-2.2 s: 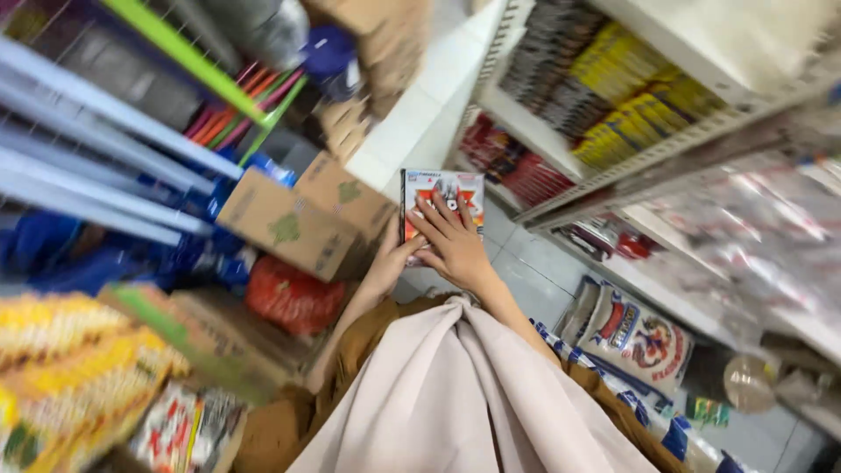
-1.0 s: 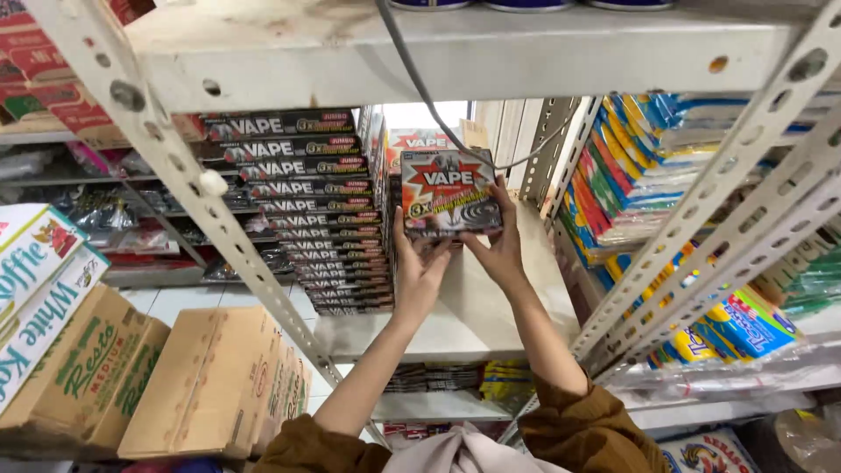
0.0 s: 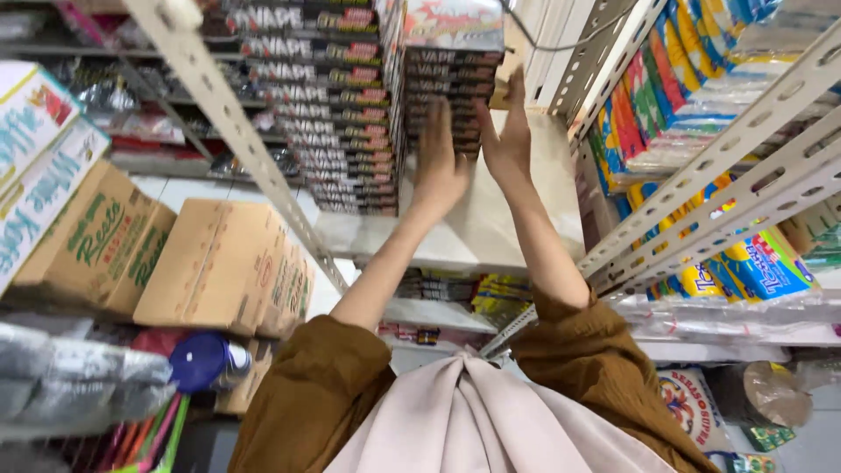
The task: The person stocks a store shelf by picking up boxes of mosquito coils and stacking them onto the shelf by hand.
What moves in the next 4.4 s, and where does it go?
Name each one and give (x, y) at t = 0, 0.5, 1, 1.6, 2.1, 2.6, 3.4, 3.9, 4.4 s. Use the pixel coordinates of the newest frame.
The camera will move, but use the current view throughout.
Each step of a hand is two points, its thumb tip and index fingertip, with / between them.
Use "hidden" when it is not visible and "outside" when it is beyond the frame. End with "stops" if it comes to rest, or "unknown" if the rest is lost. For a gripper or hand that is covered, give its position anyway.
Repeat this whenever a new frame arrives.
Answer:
white VAPE mosquito coil box: outside outside outside outside outside outside outside outside (409, 229)
left hand: (459, 157)/(442, 101) (383, 435)/(368, 402) outside outside outside outside outside (346, 450)/(333, 389) (421, 268)/(387, 205)
right hand: (477, 103)/(524, 63) (401, 398)/(394, 375) outside outside outside outside outside (405, 465)/(436, 423) (452, 241)/(494, 200)

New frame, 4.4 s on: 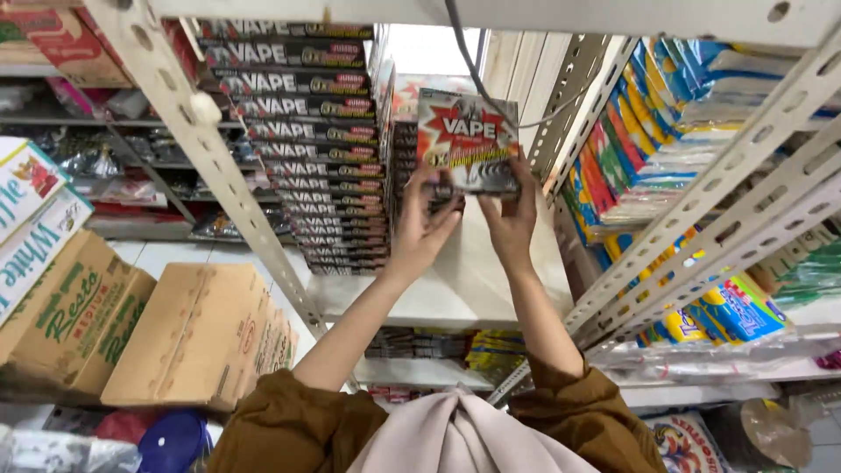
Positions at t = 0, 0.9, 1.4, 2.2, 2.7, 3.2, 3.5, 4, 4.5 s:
white VAPE mosquito coil box: (468, 142) (449, 63) hidden hidden hidden hidden hidden hidden hidden
left hand: (456, 215)/(426, 162) (476, 145)/(437, 95) (439, 357)/(419, 317) outside outside outside outside outside outside
right hand: (478, 197)/(513, 158) (486, 98)/(500, 69) (455, 341)/(456, 305) outside outside outside outside outside outside

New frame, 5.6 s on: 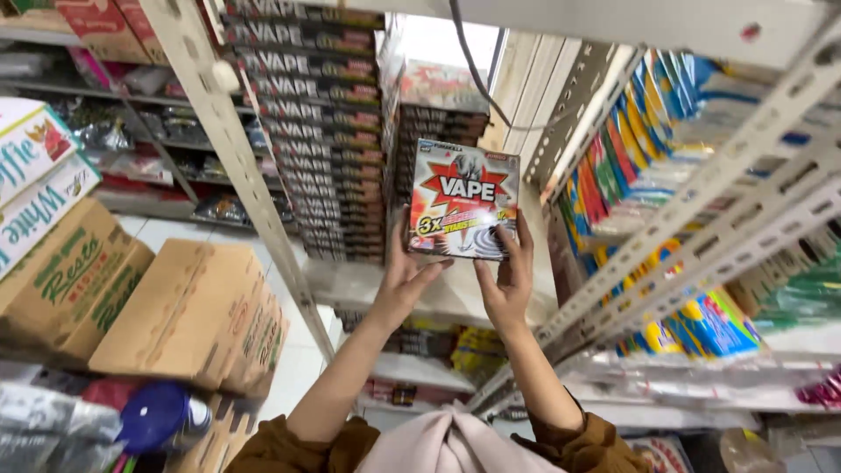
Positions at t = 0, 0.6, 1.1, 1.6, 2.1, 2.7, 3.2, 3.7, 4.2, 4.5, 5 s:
white VAPE mosquito coil box: (464, 201) (465, 61) (472, 34) hidden hidden hidden hidden hidden hidden hidden hidden
white VAPE mosquito coil box: outside outside outside outside outside outside outside outside outside outside (427, 370)
left hand: (438, 264)/(407, 206) (475, 141)/(427, 83) (482, 125)/(455, 68) (374, 401)/(366, 367) outside outside outside outside outside outside/(330, 459) (396, 381)/(382, 341)
right hand: (476, 257)/(499, 225) (493, 95)/(507, 80) (491, 64)/(526, 40) (417, 361)/(417, 347) outside outside outside outside outside (405, 465)/(414, 425) (428, 397)/(455, 353)

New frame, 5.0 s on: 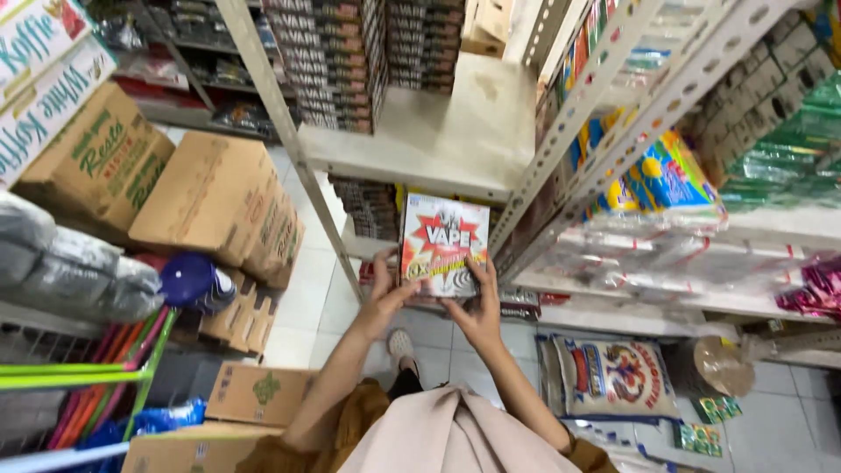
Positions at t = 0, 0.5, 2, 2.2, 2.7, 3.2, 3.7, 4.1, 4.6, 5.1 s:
white VAPE mosquito coil box: (444, 247) outside hidden hidden hidden hidden hidden hidden hidden hidden
left hand: (413, 281)/(400, 247) (411, 109)/(383, 64) (343, 266)/(306, 233) (342, 321)/(300, 298) (298, 459)/(254, 468) outside outside outside outside outside
right hand: (444, 299)/(471, 257) (432, 119)/(473, 71) (362, 246)/(351, 210) (355, 287)/(340, 255) (304, 392)/(278, 378) outside outside outside outside outside/(201, 467)

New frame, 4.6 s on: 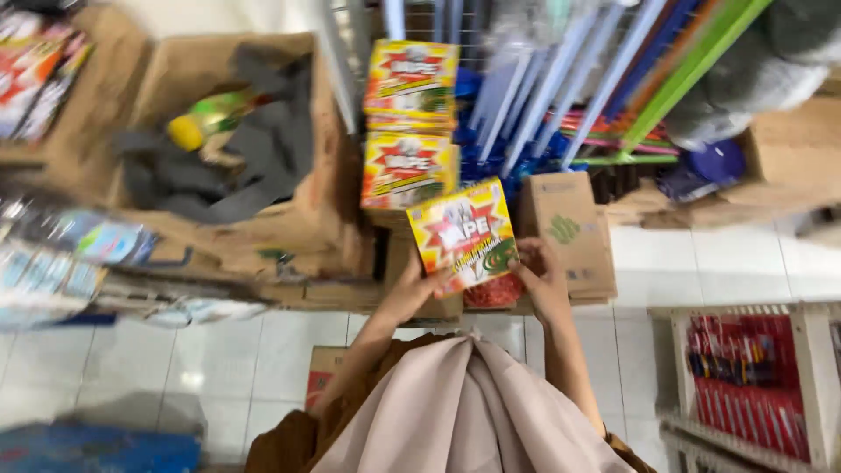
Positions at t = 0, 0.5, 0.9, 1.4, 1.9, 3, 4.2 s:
yellow VAPE mosquito coil box: (463, 236) (576, 322) (710, 405) outside outside outside hidden
left hand: (446, 272)/(431, 235) (545, 338)/(549, 294) (653, 402)/(668, 373) outside outside (798, 378)/(812, 363) (465, 337)/(449, 313)
right hand: (511, 259)/(517, 239) (603, 330)/(649, 303) (679, 425)/(731, 407) outside outside outside (575, 345)/(570, 333)

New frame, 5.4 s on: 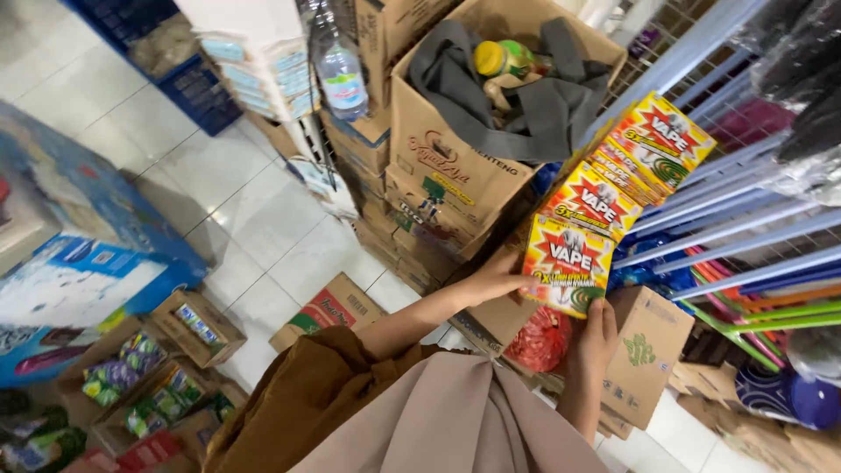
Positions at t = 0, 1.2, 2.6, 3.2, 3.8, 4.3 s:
yellow VAPE mosquito coil box: (566, 265) (728, 460) outside outside outside hidden
left hand: (534, 283)/(536, 251) (643, 422)/(659, 394) outside outside outside (638, 466)/(665, 450)
right hand: (599, 303)/(590, 292) outside outside outside outside outside

